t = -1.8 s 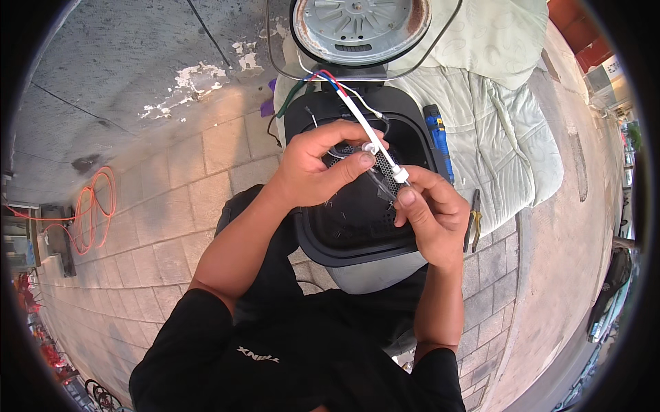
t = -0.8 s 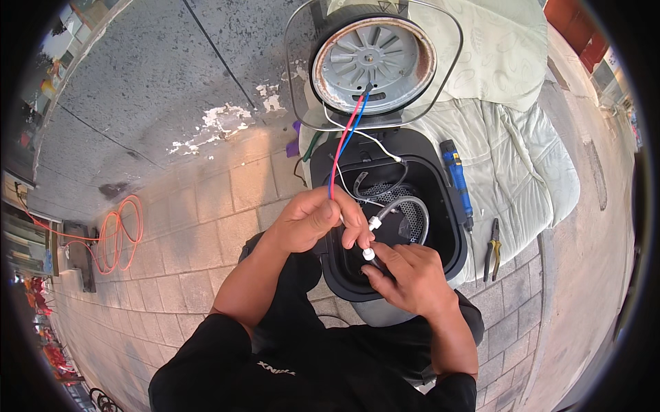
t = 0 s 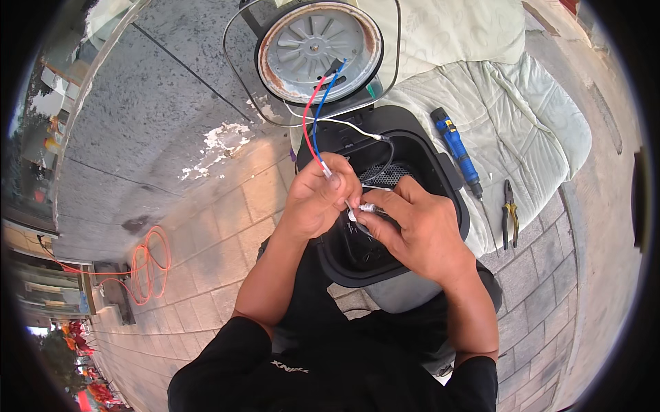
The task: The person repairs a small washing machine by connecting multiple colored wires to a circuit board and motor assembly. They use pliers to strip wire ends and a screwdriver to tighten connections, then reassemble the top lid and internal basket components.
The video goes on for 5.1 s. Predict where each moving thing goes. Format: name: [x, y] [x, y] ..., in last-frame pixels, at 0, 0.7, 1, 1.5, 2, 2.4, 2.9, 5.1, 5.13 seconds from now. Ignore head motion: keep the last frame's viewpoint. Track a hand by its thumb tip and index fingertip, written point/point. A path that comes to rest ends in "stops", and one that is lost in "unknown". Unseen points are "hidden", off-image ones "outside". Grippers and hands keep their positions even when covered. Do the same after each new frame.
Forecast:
ring heating tube with red and blue wires: [366, 214] [374, 214] [385, 212] [381, 209] [370, 196] [375, 196] [373, 194] [380, 172] [380, 172]
left hand: [329, 173]/[351, 170] [344, 158]/[365, 149] [352, 157]/[370, 151] [357, 164]/[375, 158] [328, 121]/[345, 126] [306, 111]/[331, 118] [298, 108]/[329, 109] [312, 94]/[331, 100] [310, 93]/[329, 99]
right hand: [370, 219]/[376, 203] [382, 201]/[381, 198] [395, 175]/[390, 165] [368, 126]/[361, 125] [369, 124]/[370, 138] [359, 124]/[359, 140] [354, 123]/[347, 140] [349, 94]/[346, 110] [348, 93]/[346, 109]

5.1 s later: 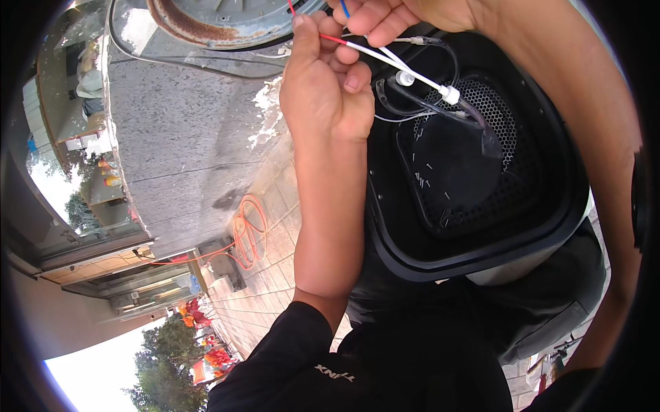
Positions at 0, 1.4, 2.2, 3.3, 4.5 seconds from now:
ring heating tube with red and blue wires: [438, 97] [421, 67] [416, 39] [337, 10] [335, 10]
left hand: [292, 21]/[321, 16] [303, 14]/[322, 23] [307, 19]/[334, 15] [318, 17]/outside [327, 13]/[342, 0]
right hand: outside/[340, 19] [475, 70]/[479, 56] [433, 69]/[440, 36] [342, 35]/[369, 26] [338, 31]/[344, 15]

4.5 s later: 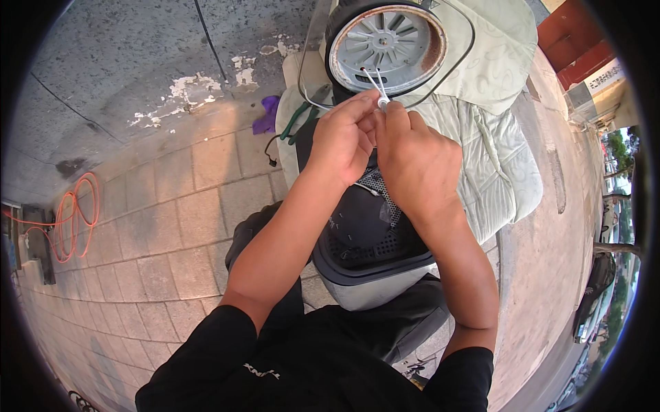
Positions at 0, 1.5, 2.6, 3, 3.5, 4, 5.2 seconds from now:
ring heating tube with red and blue wires: [383, 105] [371, 88] [390, 105] [387, 116] [376, 129] [373, 142] [374, 220]
left hand: [367, 96]/[378, 97] [360, 93]/[384, 93] [352, 83]/[376, 89] [353, 85]/[370, 105] [351, 98]/[348, 110] [265, 56]/[269, 49] [361, 45]/outside
right hand: [387, 122]/[395, 118] [384, 120]/[386, 106] [431, 140]/[431, 116] [419, 156]/[416, 137] [386, 177]/[387, 163] [381, 190]/[382, 185] [376, 223]/[380, 222]

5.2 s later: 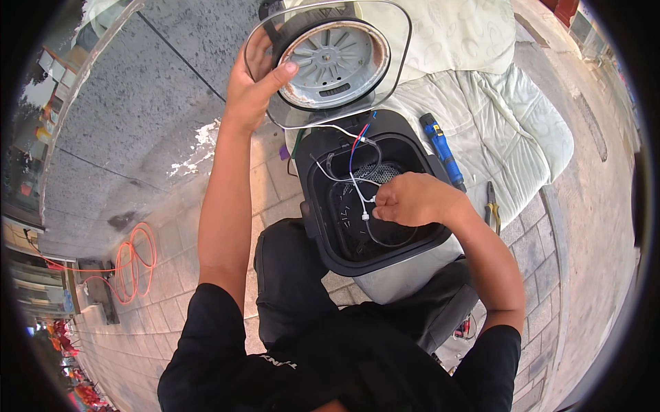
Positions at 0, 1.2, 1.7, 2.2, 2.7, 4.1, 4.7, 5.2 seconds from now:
glass appliance lid with fan and motor: [329, 60] [382, 175] [388, 193] [398, 201] [404, 202] [429, 190] [427, 189] [420, 187]
left hand: [297, 67]/[274, 24] [343, 206]/[317, 162] [342, 222]/[331, 190] [334, 212]/[338, 196] [344, 211]/[330, 180] [342, 197]/[360, 189] [344, 193]/[357, 191] [343, 190]/[354, 189]
right hand: [380, 213]/[388, 212] [417, 164]/[414, 147] [452, 172]/[421, 159] [480, 171]/[431, 164] [472, 175]/[441, 168] [489, 191]/[478, 183] [495, 196]/[476, 187] [468, 205]/[462, 183]

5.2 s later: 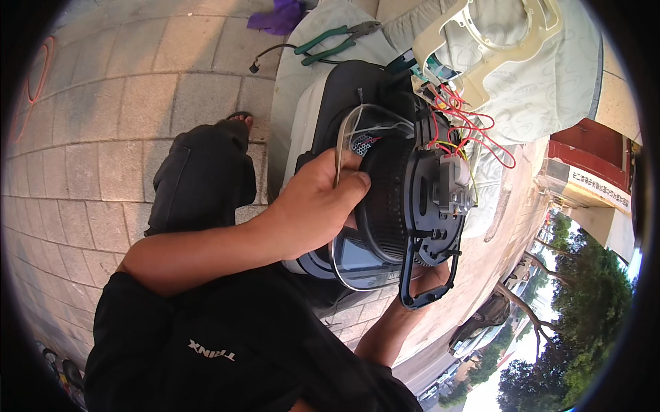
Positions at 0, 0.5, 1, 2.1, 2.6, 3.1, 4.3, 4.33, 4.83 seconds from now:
glass appliance lid with fan and motor: [404, 201] [407, 199] [415, 198] [497, 108] [472, 80] [464, 81] [478, 87] [478, 87] [452, 55]
broken curved heating tube with white wire: hidden hidden hidden [372, 159] [372, 159] [372, 159] [393, 189] [396, 197] [428, 298]
left hand: [368, 178]/[371, 177] [368, 175]/[375, 171] [380, 165]/[383, 165] [455, 87]/[425, 77] [452, 48]/[445, 6] [457, 40]/outside [458, 47]/outside [456, 45]/outside [444, 28]/[445, 3]
right hand: [436, 254]/[440, 230] [445, 258]/[440, 235] [465, 260]/[463, 224] [586, 168]/[562, 162] [587, 122]/[553, 102] [550, 154]/[534, 137] [403, 188]/[385, 174] [412, 197]/[393, 184] [462, 313]/[448, 304]

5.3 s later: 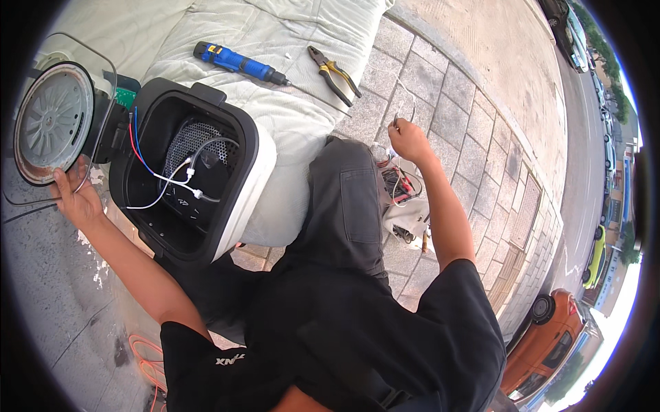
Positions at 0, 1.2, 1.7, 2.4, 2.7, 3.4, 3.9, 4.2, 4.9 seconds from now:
glass appliance lid with fan and motor: [56, 124] [99, 141] [101, 127] [105, 102] hidden hidden hidden hidden [93, 97]
short white wire with ceramic end: [161, 198] [161, 198] [161, 198] [137, 181] [145, 86] hidden hidden hidden hidden
left hand: [57, 174]/[54, 163] [62, 177]/[57, 166] [61, 160]/[57, 150] [63, 149]/[57, 139] [61, 157]/[56, 150] [58, 170]/[56, 159] [55, 172]/[55, 163] [55, 167]/[55, 158] [63, 152]/[55, 142]
right hand: [393, 128]/[396, 130] [388, 100]/[389, 99] [181, 147]/[178, 141] [171, 138]/[172, 130] [222, 39]/[242, 29] [397, 128]/[399, 133] [389, 134]/[392, 139] [392, 129]/[400, 130] [194, 123]/[202, 118]

